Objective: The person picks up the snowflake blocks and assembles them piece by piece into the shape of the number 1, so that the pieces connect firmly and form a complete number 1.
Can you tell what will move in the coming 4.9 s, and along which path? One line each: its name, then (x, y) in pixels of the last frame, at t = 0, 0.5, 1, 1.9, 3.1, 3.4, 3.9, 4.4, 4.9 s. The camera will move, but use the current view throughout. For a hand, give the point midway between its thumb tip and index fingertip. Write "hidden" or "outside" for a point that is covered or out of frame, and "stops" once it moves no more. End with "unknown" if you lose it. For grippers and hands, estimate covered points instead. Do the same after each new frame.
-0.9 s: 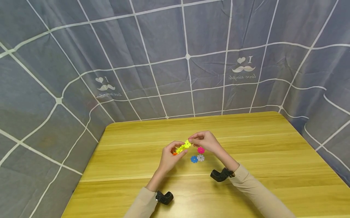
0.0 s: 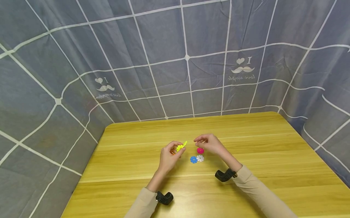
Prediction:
blue snowflake block: (194, 160) (194, 160) (193, 159) (192, 152) (191, 141) (191, 140) stops
right hand: (194, 143) (193, 156) (191, 160) (191, 152) (191, 140) stops

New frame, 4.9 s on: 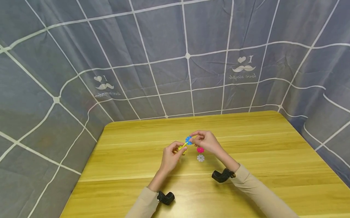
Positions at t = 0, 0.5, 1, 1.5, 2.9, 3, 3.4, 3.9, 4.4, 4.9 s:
yellow and orange snowflake block chain: (180, 148) (180, 148) (180, 148) (179, 156) (177, 156) (178, 156) stops
blue snowflake block: (189, 140) (189, 141) (188, 141) (184, 138) (180, 138) (180, 138) (182, 138) (183, 138) stops
white snowflake block: (201, 158) (201, 158) (201, 158) (201, 158) (200, 158) (200, 158) (201, 159) (201, 157) (197, 142) (193, 135)
left hand: (185, 147) (184, 147) (183, 146) (180, 142) (179, 141) (179, 141) (180, 142) (181, 142) stops
right hand: (189, 139) (190, 138) (192, 138) (195, 138) (199, 158) (199, 158) (200, 160) (199, 155) (195, 140) (192, 133)

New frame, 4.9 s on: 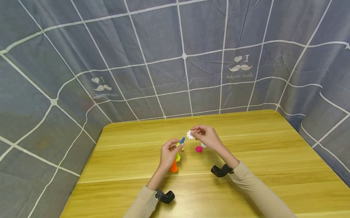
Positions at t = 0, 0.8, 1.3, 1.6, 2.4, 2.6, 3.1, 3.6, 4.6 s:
yellow and orange snowflake block chain: (177, 158) (178, 159) (179, 159) (178, 159) (180, 159) (182, 158) (183, 160) (184, 160) (181, 159)
blue snowflake block: (182, 140) (185, 142) (184, 141) (183, 141) (187, 142) stops
left hand: (181, 144) (184, 145) (183, 145) (182, 145) (186, 146) (187, 146) (189, 148) (190, 148) (189, 143)

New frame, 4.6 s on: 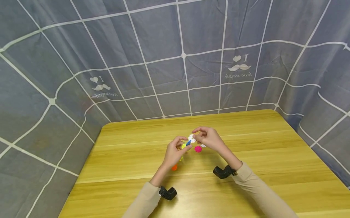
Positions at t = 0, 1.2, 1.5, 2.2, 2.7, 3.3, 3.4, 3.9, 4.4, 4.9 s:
yellow and orange snowflake block chain: (180, 159) (179, 160) (178, 160) (174, 160) (175, 152) (176, 144) (176, 144) (175, 143) hidden hidden
blue snowflake block: (189, 143) (181, 140) (180, 140) (179, 140) (178, 141) stops
white snowflake block: (191, 139) (185, 136) (184, 135) (184, 137) (185, 138) stops
white snowflake block: (203, 145) (203, 145) (203, 145) (203, 145) (203, 144) (202, 143) (201, 141) (196, 136) (192, 134) (190, 136)
left hand: (188, 143) (184, 138) (183, 139) (182, 140) (183, 140) (184, 140) (184, 140) (183, 140) (183, 141) (184, 142)
right hand: (191, 136) (193, 133) (196, 134) (201, 144) (202, 144) (202, 142) (201, 140) (195, 134) (191, 132) (190, 134)

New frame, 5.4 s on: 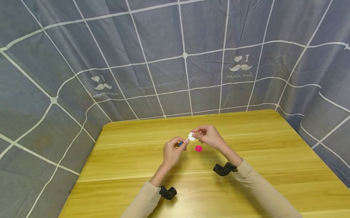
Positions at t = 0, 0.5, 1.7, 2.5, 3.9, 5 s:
left hand: (186, 143) (188, 144) (189, 147) (190, 142) (185, 135) (185, 135)
right hand: (191, 135) (192, 136) (193, 140) (192, 136) (197, 146) (199, 146)

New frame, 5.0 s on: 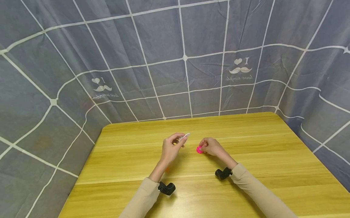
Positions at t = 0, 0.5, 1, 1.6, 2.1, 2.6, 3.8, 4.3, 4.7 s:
yellow and orange snowflake block chain: hidden hidden (169, 168) hidden hidden hidden (185, 165) (186, 164) (189, 161)
white snowflake block: (182, 139) (182, 139) hidden hidden hidden hidden (191, 141) stops
pink snowflake block: (200, 150) (199, 142) (197, 134) (195, 131) (195, 133) (196, 133) (195, 131) stops
left hand: (185, 137) (185, 138) (185, 138) (187, 138) (188, 139) (191, 139) (189, 140) (187, 144) (187, 150)
right hand: (199, 149) (199, 141) (197, 132) (194, 129) (194, 131) (195, 132) (195, 131) stops

